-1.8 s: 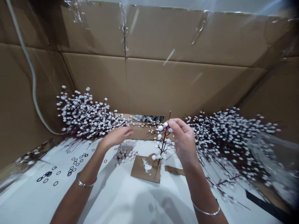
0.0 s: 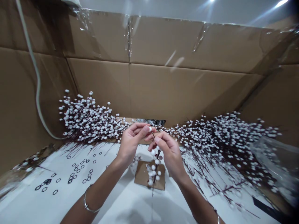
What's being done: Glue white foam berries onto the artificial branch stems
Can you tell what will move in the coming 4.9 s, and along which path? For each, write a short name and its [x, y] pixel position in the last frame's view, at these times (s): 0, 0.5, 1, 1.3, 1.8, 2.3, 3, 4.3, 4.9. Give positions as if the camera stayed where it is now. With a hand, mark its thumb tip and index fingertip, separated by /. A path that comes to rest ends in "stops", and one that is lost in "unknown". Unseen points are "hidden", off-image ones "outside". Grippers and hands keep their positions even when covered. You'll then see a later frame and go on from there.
brown branch with white berries: [156, 162] [159, 164] [159, 164] [159, 163] [164, 148] [110, 110] [92, 109] hidden hidden
brown branch with white berries: hidden hidden hidden hidden hidden [154, 129] [154, 129] [154, 129] [176, 113]
white foam berry: [150, 129] [152, 131] [154, 131] [155, 132] [177, 120] [126, 87] hidden hidden hidden
left hand: [149, 127]/[149, 126] [151, 129]/[149, 129] [153, 131]/[151, 130] [154, 132]/[152, 132] [166, 150]/[164, 129] [114, 115]/[114, 109] [96, 108]/[88, 102] [119, 120]/[118, 122] [133, 126]/[135, 129]
right hand: [156, 137]/[154, 146] [158, 137]/[156, 147] [158, 137]/[156, 146] [158, 137]/[156, 145] [176, 127]/[173, 132] [177, 126]/[175, 117] [175, 126]/[170, 127] [160, 139]/[158, 139] [190, 121]/[189, 121]

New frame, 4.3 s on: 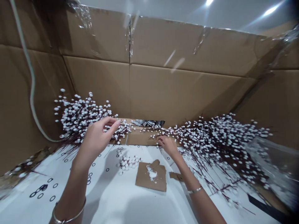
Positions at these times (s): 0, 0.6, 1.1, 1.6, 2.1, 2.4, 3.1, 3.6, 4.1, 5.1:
brown branch with white berries: [156, 130] [179, 115] [134, 120] [116, 94] [121, 90] [123, 91] [138, 106] [145, 107] [148, 107] [157, 110]
small cardboard glue applicator strip: [154, 165] [154, 165] [154, 165] [154, 165] [155, 165] [154, 165] [160, 126] [160, 124] [158, 125] [176, 118]
left hand: [121, 122]/[120, 124] [136, 128]/[137, 131] [155, 134]/[157, 133] [129, 118]/[133, 117] [131, 119]/[135, 117] [133, 120]/[137, 118] [139, 122]/[141, 123] [146, 128]/[148, 124] [148, 128]/[150, 128] [153, 134]/[152, 134]
right hand: [160, 140]/[158, 140] [191, 123]/[190, 123] [159, 135]/[159, 134] [155, 152]/[153, 150] [159, 163]/[159, 162] [157, 162]/[158, 162] [164, 131]/[163, 132] [164, 131]/[164, 129] [163, 132]/[163, 130] [178, 125]/[179, 124]

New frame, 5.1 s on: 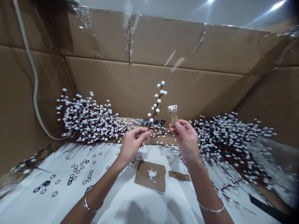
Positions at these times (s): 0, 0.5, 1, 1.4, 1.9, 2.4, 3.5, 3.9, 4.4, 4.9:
brown branch with white berries: [156, 108] [158, 110] [157, 110] [163, 113] [166, 116] [166, 117] [170, 119] stops
small cardboard glue applicator strip: [174, 116] [172, 117] [181, 114] [187, 112] [188, 112] [190, 112] [199, 111] stops
left hand: [151, 132]/[150, 133] [152, 133]/[151, 134] [151, 133]/[152, 133] [153, 135]/[155, 136] [155, 137]/[156, 140] [154, 137]/[155, 140] [155, 139]/[157, 142] stops
right hand: [177, 124]/[178, 122] [176, 124]/[177, 123] [183, 122]/[184, 121] [188, 120]/[190, 120] [189, 120]/[190, 120] [191, 120]/[193, 119] [199, 119]/[201, 119] stops

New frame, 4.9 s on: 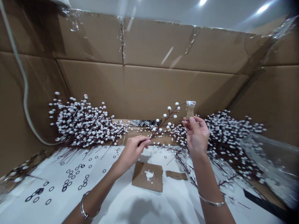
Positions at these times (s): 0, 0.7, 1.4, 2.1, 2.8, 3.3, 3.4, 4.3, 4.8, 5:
brown branch with white berries: [164, 120] [164, 120] [151, 113] [153, 115] [162, 114] [159, 114] [158, 114] [151, 116] [152, 120] [153, 119]
small cardboard glue applicator strip: [190, 111] [191, 111] [147, 163] [150, 165] stops
left hand: [151, 140]/[153, 143] [150, 140]/[152, 142] [141, 133]/[144, 135] [148, 136]/[148, 141] [129, 148]/[130, 150] [135, 140]/[137, 137] [138, 132]/[140, 128] [143, 131]/[143, 129] [145, 132]/[144, 130] [145, 133]/[144, 130]
right hand: [192, 118]/[194, 118] [192, 118]/[194, 118] [151, 157]/[148, 158] [150, 138]/[145, 137] [160, 128]/[159, 129] [158, 128]/[158, 130] [157, 129]/[157, 133] [151, 135]/[150, 136] stops

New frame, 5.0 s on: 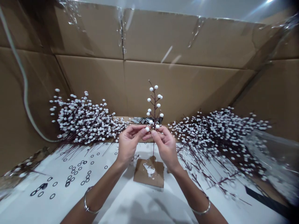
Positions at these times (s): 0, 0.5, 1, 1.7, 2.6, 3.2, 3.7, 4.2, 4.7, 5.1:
brown branch with white berries: [155, 116] [155, 115] [155, 115] [154, 114] [155, 114] [155, 110] [169, 120] [170, 117] [157, 124] [155, 125]
left hand: [147, 130]/[145, 127] [147, 130]/[145, 128] [147, 131]/[146, 129] [148, 131]/[146, 129] [147, 129]/[143, 119] [154, 140]/[155, 146] [150, 141]/[151, 147] [134, 154]/[135, 153] [142, 134]/[143, 130] [146, 131]/[145, 126]
right hand: [153, 132]/[154, 133] [153, 132]/[153, 133] [153, 132]/[153, 134] [153, 132]/[153, 134] [154, 130]/[153, 132] [160, 130]/[158, 123] [168, 123]/[167, 122] [168, 122]/[167, 122] [157, 128]/[155, 129] [154, 131]/[151, 128]

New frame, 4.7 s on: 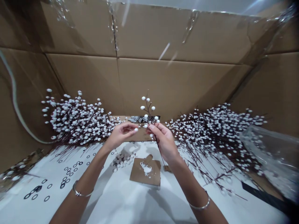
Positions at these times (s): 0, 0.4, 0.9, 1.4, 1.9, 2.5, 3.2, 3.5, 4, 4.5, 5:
brown branch with white berries: [151, 122] [149, 123] [148, 128] stops
left hand: [137, 132]/[138, 129] [139, 129]/[139, 125] [136, 126]/[136, 122] [139, 128]/[136, 124] [140, 129]/[137, 125] [141, 129]/[138, 126] stops
right hand: [151, 126]/[149, 127] [147, 129]/[144, 126] [145, 131]/[142, 127] [145, 131]/[144, 127] [145, 132]/[145, 127] [146, 131]/[146, 128] stops

